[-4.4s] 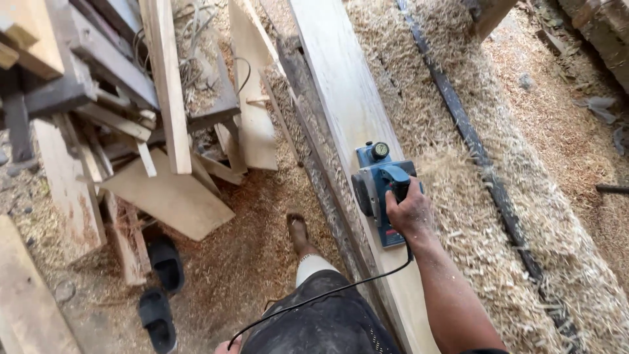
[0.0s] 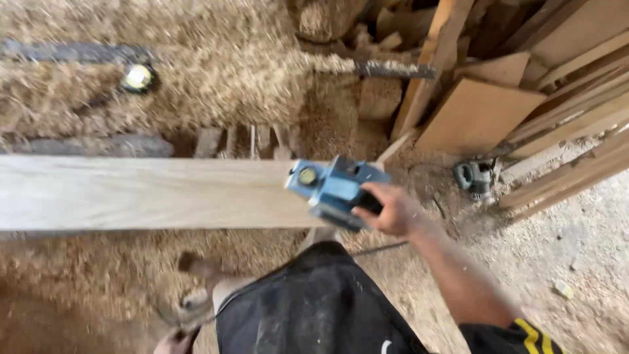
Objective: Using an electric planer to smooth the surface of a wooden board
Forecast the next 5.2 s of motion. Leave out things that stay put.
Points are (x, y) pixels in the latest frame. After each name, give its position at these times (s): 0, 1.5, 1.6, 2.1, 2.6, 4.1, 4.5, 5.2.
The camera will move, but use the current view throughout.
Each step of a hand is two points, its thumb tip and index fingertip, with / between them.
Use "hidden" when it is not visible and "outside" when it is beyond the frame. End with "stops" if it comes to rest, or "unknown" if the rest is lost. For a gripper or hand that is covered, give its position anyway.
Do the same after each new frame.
blue electric planer: (337, 191) (334, 170) (328, 170) (282, 169) (251, 166) (89, 168) (19, 172) outside
black power cord: hidden (301, 267) (299, 269) (279, 273) (258, 280) (207, 273) (178, 279) (145, 266)
right hand: (352, 208)/(353, 185) (365, 182)/(362, 175) (357, 181)/(351, 172) (303, 186)/(300, 174) (271, 185)/(268, 173) (111, 176)/(119, 166) (37, 175)/(47, 164) outside

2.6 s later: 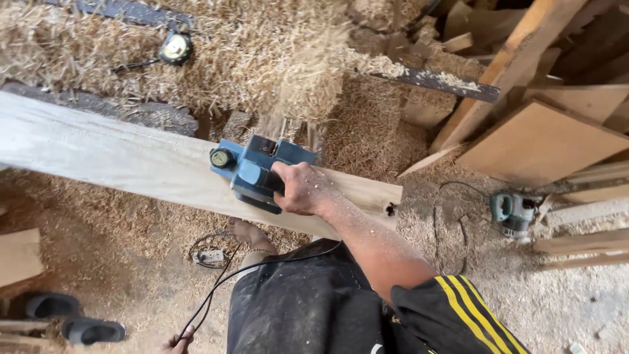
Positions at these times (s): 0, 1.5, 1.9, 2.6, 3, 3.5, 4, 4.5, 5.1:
blue electric planer: (261, 171) (115, 138) (57, 128) outside outside outside outside outside outside
black power cord: (258, 265) (210, 249) (184, 247) (160, 225) (90, 215) (62, 206) (19, 188) outside outside
left hand: (195, 325)/(193, 338) (155, 328)/(151, 351) (132, 338)/outside (105, 321)/(104, 339) (20, 302)/(15, 324) (4, 292)/outside outside outside outside
right hand: (276, 195)/(277, 181) (132, 150)/(141, 142) (70, 135)/(81, 126) outside/(5, 97) outside outside outside outside outside

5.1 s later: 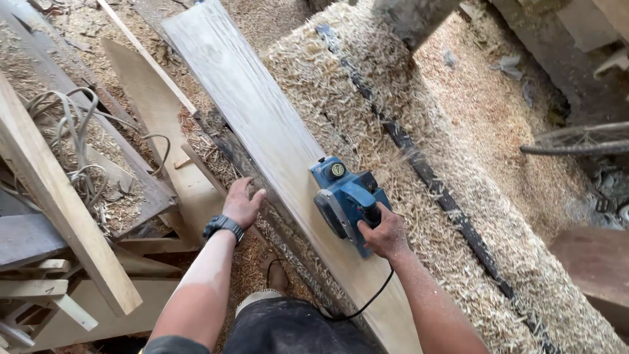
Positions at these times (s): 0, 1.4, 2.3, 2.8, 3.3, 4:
blue electric planer: (349, 203) (281, 94) (210, 3) (267, 54) (322, 271) outside
black power cord: (362, 309) (295, 189) (261, 105) (285, 149) hidden hidden
left hand: (266, 193)/(253, 182) (258, 142)/(238, 136) (259, 148)/(237, 141) (261, 147)/(242, 141) (264, 149)/(244, 141) outside/(406, 309)
right hand: (362, 223)/(365, 213) (289, 104)/(295, 100) (214, 3)/outside (280, 57)/(293, 55) (433, 288)/(434, 288) outside

